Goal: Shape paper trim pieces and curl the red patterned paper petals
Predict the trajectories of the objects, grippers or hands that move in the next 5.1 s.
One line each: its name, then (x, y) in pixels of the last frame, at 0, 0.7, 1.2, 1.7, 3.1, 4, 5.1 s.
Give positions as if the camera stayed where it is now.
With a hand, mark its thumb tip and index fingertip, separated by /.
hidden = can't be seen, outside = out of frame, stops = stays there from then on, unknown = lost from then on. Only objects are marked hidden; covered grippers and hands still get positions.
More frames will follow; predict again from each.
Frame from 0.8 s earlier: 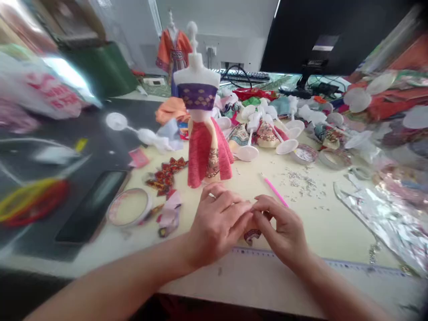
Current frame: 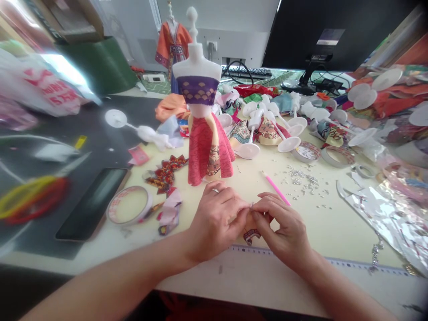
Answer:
peach doll garment with red patterned trim: (253, 230) (254, 224) (244, 221) (245, 216) (249, 194) hidden (257, 208)
left hand: (245, 207)/(250, 211) (250, 213)/(252, 217) (251, 206)/(253, 213) (250, 199)/(250, 207) (231, 180)/(240, 174) (268, 243)/(272, 204) (256, 220)/(250, 209)
right hand: (256, 211)/(253, 218) (259, 206)/(255, 213) (259, 211)/(255, 211) (285, 195)/(281, 199) (274, 217)/(265, 210) (261, 203)/(259, 188) (263, 202)/(265, 204)

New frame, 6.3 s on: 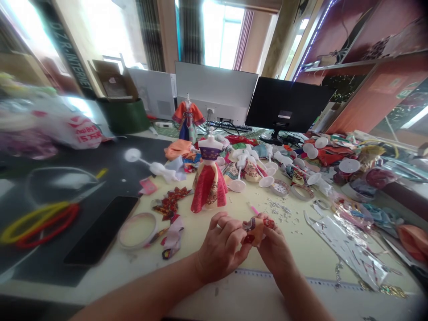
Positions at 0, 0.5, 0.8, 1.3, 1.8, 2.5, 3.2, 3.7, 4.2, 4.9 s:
peach doll garment with red patterned trim: (256, 231) (250, 234) (248, 236) (246, 234) (242, 233) (240, 233) (240, 241) (235, 226) (235, 227) (232, 229)
left hand: (245, 239)/(248, 236) (261, 263)/(247, 246) (254, 250)/(245, 240) (249, 243)/(246, 231) (235, 219)/(237, 221) (249, 244)/(243, 229) (238, 227)/(241, 232) (236, 217)/(236, 223) stops
right hand: (263, 222)/(260, 223) (252, 221)/(255, 226) (251, 224)/(255, 226) (247, 224)/(252, 229) (246, 223)/(249, 227) (246, 229)/(244, 235) (246, 225)/(246, 231) (237, 235)/(244, 218) (235, 237)/(234, 229) (247, 237)/(234, 223)

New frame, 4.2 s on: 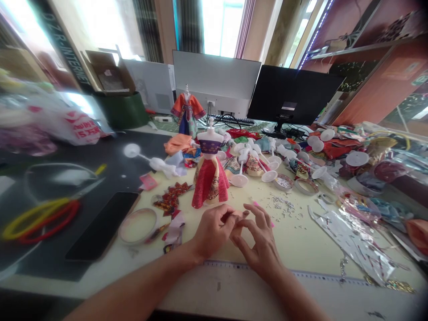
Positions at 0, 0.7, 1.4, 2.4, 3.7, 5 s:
peach doll garment with red patterned trim: (237, 223) (234, 224) (233, 228) (247, 225) (212, 123) (205, 121)
left hand: (236, 214)/(239, 218) (235, 213)/(238, 216) (230, 210)/(235, 212) (249, 211)/(243, 219) (201, 113)/(208, 111) (199, 131)/(201, 134)
right hand: (237, 233)/(236, 225) (249, 233)/(236, 219) (253, 231)/(247, 229) (261, 208)/(254, 207) (223, 119)/(219, 121) (217, 133)/(213, 132)

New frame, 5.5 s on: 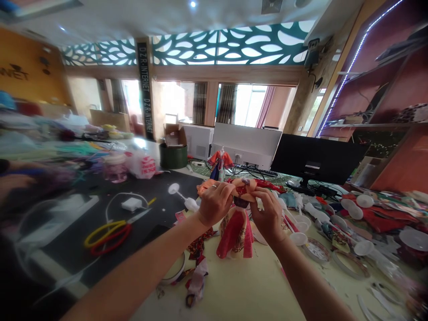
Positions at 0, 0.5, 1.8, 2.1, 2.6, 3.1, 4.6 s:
peach doll garment with red patterned trim: (243, 189) (243, 192) (240, 200) (241, 202) (242, 202) (242, 205) (240, 205)
left hand: (230, 192)/(235, 190) (230, 197)/(234, 198) (230, 204)/(232, 209) (231, 205)/(231, 211) (229, 193)/(231, 193) (224, 200)/(228, 201) (245, 206)/(240, 185)
right hand: (252, 196)/(251, 196) (255, 199)/(251, 198) (253, 206)/(248, 204) (257, 207)/(252, 203) (256, 198)/(253, 199) (258, 199)/(255, 198) (240, 217)/(239, 214)

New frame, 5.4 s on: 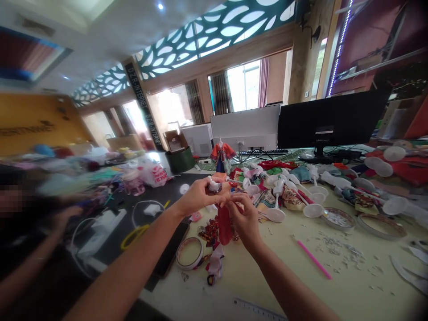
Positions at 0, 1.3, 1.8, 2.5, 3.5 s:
peach doll garment with red patterned trim: (225, 192) (216, 207) (216, 207) (219, 206) (238, 188)
small mannequin with purple top and red skirt: (223, 212) (219, 222) (219, 223) (222, 222) (238, 206)
left hand: (227, 199)/(226, 186) (213, 212)/(215, 204) (213, 213)/(215, 207) (220, 208)/(221, 205) (224, 186)/(231, 183)
right hand: (231, 200)/(230, 203) (225, 207)/(226, 216) (219, 208)/(226, 215) (227, 205)/(227, 205) (239, 196)/(237, 192)

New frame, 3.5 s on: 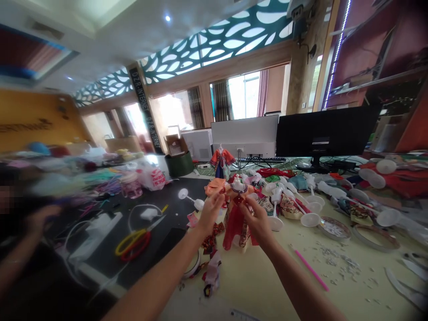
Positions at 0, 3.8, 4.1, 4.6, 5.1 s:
left hand: (225, 193)/(231, 190) (280, 254)/(279, 250) (318, 302)/(324, 309) (310, 304)/(321, 312) (311, 305)/(320, 313)

